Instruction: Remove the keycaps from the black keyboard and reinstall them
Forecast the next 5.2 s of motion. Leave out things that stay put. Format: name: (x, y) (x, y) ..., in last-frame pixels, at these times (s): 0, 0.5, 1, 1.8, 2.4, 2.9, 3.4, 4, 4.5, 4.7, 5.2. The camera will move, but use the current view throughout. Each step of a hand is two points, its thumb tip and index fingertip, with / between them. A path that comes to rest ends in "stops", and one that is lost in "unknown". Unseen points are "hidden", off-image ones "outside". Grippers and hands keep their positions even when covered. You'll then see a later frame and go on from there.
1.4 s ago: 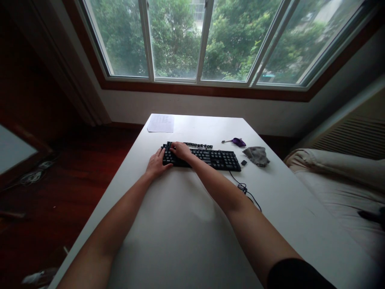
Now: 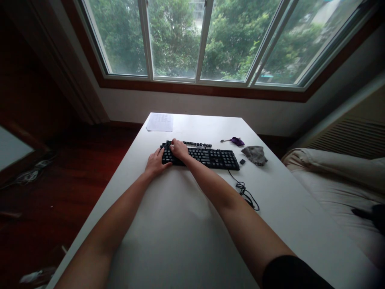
left hand: (171, 162)/(164, 148) (170, 162)/(164, 148) (170, 162)/(165, 149) (170, 162)/(165, 148) (171, 162)/(165, 148) (170, 162)/(165, 148) (170, 163)/(165, 148) (169, 144)/(170, 142) (170, 144)/(170, 143) (171, 143)/(170, 142) (170, 148)/(170, 148)
right hand: (171, 145)/(173, 144) (170, 142)/(169, 142) (169, 144)/(170, 143) (168, 148)/(168, 148) (168, 147)/(168, 148) (168, 145)/(169, 145) (168, 146)/(169, 144) (186, 171)/(184, 168) (189, 169)/(187, 168) stops

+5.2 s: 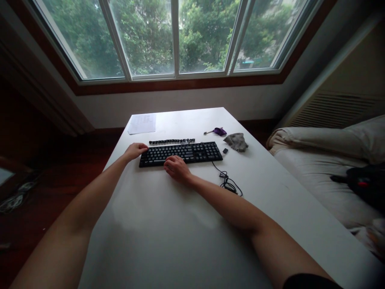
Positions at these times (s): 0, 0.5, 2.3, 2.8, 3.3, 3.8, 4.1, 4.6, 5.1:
left hand: (147, 150)/(148, 150) (149, 150)/(148, 150) (144, 147)/(143, 144) (143, 149)/(146, 147) stops

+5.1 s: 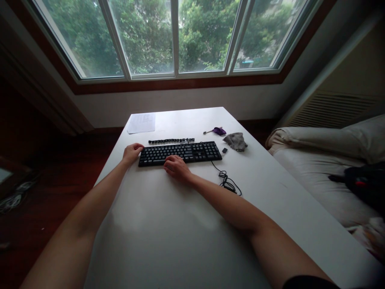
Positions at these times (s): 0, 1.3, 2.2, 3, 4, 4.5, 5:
black keycap: (150, 142) (150, 142) (149, 141) (145, 143) (143, 147) stops
left hand: (142, 149)/(143, 148) (145, 149)/(144, 147) (149, 144)/(149, 139) (146, 143)/(145, 143) (145, 148)/(145, 148) (147, 147)/(145, 146) (144, 146)/(144, 146)

